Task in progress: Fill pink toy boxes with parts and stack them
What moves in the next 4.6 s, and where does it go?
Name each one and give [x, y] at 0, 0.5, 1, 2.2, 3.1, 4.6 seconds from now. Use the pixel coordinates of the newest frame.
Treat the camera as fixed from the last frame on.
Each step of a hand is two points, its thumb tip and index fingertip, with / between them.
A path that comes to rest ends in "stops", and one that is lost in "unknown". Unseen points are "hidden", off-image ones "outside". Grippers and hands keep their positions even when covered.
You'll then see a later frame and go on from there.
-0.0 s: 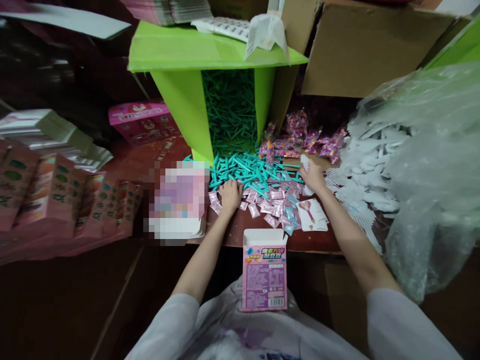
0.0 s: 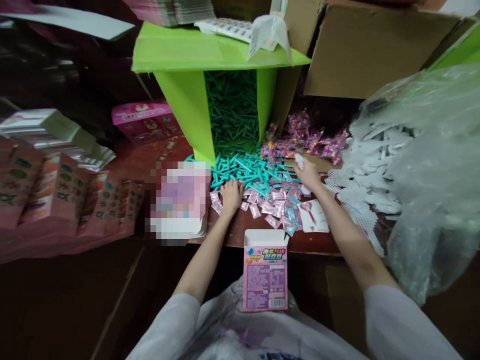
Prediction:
pink toy box: [265, 273] [265, 273] [265, 273] [265, 273] [264, 284] [261, 281]
white plastic pegboard: [301, 170] [286, 165] [314, 215] [273, 235] [273, 258] hidden
clear bag of colorful beads: hidden [284, 148] [335, 182] [257, 221] hidden hidden
left hand: [244, 185]/[239, 185] [246, 186]/[241, 185] [254, 216]/[261, 208] unknown
right hand: [294, 165]/[298, 163] [280, 156]/[281, 160] [330, 190]/[325, 189] [275, 219]/[274, 209] [282, 241]/[282, 234] [272, 249]/[271, 254]

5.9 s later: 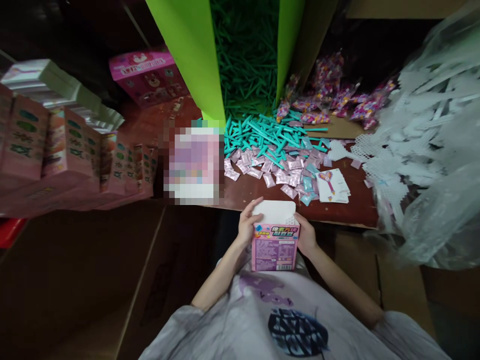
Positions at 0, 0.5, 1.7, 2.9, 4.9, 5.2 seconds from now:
pink toy box: [275, 242] [274, 244] hidden outside stops
pink toy box: [193, 162] [193, 162] [194, 173] [254, 234] [279, 228] [280, 238]
white printed card: [332, 186] [332, 186] [332, 186] [332, 186] [344, 181] [285, 208]
left hand: [261, 214]/[261, 199] [266, 214]/[265, 208] unknown
right hand: [293, 215]/[287, 211] [290, 214]/[286, 212] [204, 175]/[219, 166] [268, 221]/[275, 187] [359, 189]/[361, 186] [296, 205]/[298, 204]

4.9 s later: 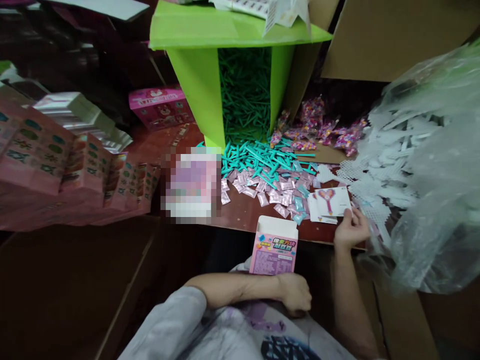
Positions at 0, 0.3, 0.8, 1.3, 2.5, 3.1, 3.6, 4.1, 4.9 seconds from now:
pink toy box: [274, 250] [274, 260] stops
white printed card: [331, 202] [278, 228] hidden hidden hidden hidden hidden hidden hidden
white plastic pegboard: hidden hidden [350, 171] [345, 171] hidden [350, 173] [293, 191] [288, 214] hidden
clear bag of colorful beads: hidden hidden hidden hidden hidden [306, 187] [275, 206] [260, 209] [272, 232]
teal plastic tweezers: hidden hidden hidden hidden [252, 199] [257, 221] hidden hidden hidden
left hand: [310, 307]/[301, 304] [268, 210]/[276, 205] [268, 195]/[269, 188] [260, 191]/[261, 183] [263, 195]/[265, 197] [267, 220]/[268, 221] [274, 215]/[269, 201] [246, 198]/[243, 197] [269, 227]/[270, 228]
right hand: [345, 210]/[347, 207] [289, 224]/[290, 224] [343, 183]/[347, 172] [347, 176]/[350, 170] unknown

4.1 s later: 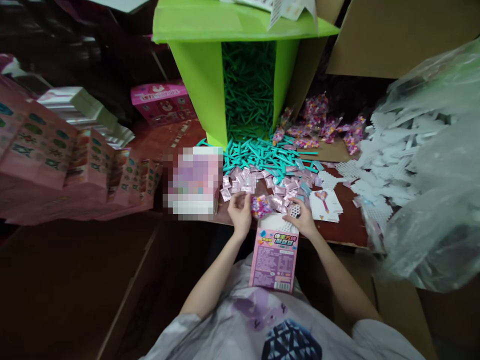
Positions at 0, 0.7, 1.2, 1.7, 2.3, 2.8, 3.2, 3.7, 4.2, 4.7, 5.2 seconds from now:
clear bag of colorful beads: [262, 206] [273, 229] [271, 228] [272, 221] [273, 221] [275, 221] [276, 221] [277, 217] [278, 212] [279, 207] [281, 213]
left hand: [248, 196]/[245, 194] [270, 225]/[271, 225] [265, 219]/[267, 220] [262, 210]/[265, 211] [286, 238]/[276, 233] [273, 223]/[277, 221] [264, 211]/[270, 211] [270, 226]/[272, 228] [276, 228]/[278, 231] [261, 195]/[266, 196] [261, 198]/[265, 200]
right hand: [284, 214]/[288, 202] [290, 224]/[284, 229] [286, 228]/[285, 234] [286, 222]/[285, 230] [297, 222]/[297, 217] [295, 224]/[294, 219] [291, 222]/[293, 233] [291, 226]/[291, 227] [293, 227]/[291, 230] [293, 219]/[292, 223] [295, 224]/[294, 229]

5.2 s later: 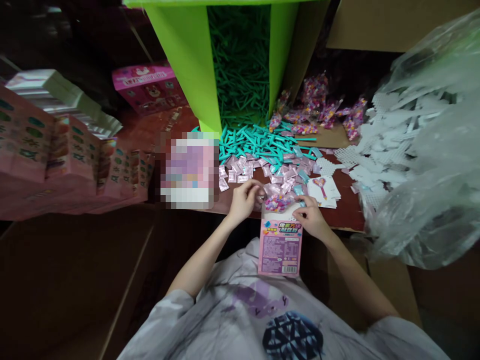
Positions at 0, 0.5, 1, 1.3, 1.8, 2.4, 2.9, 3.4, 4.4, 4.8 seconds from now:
pink toy box: [281, 245] [281, 244] [279, 243] [276, 250] [277, 237] [274, 247] [275, 246] [283, 241] [271, 247] [266, 247]
clear bag of colorful beads: [278, 201] [273, 193] [257, 189] [246, 195] [249, 209] [273, 229] [267, 211] hidden hidden hidden
left hand: [258, 187]/[262, 188] [246, 183]/[247, 183] [230, 188]/[230, 188] [214, 205]/[215, 204] [221, 211]/[222, 212] [248, 200]/[252, 201] [266, 193]/[272, 190] [277, 236]/[283, 223] [268, 232]/[271, 221] [249, 230]/[259, 221]
right hand: [293, 211]/[292, 217] [288, 207]/[286, 212] [287, 221]/[285, 226] [303, 270]/[292, 268] [295, 239]/[291, 243] [291, 224]/[283, 225] [287, 230]/[285, 228] [289, 234]/[298, 211] [283, 225]/[290, 209] [279, 221]/[276, 214]

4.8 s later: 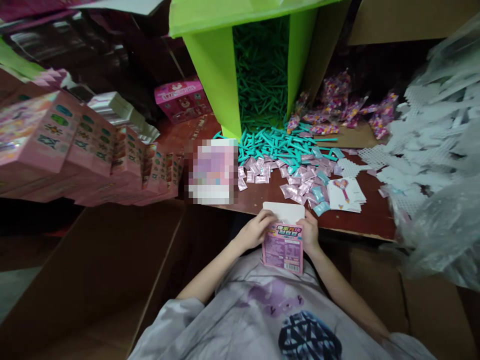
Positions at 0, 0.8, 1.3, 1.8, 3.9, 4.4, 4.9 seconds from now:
pink toy box: [283, 243] [265, 251] [264, 249] [262, 250] outside stops
pink toy box: [214, 169] [214, 169] [214, 169] [214, 169] [215, 176] [211, 169] [240, 195]
left hand: [266, 228]/[276, 220] [257, 223]/[261, 228] [258, 226]/[253, 215] [260, 223]/[259, 222] [106, 189]/[109, 179] [205, 186]/[189, 173] [222, 195]/[216, 189]
right hand: [296, 222]/[294, 214] [282, 222]/[280, 222] [275, 223]/[277, 215] [280, 224]/[278, 225] [224, 184]/[232, 176] [223, 184]/[231, 172] unknown

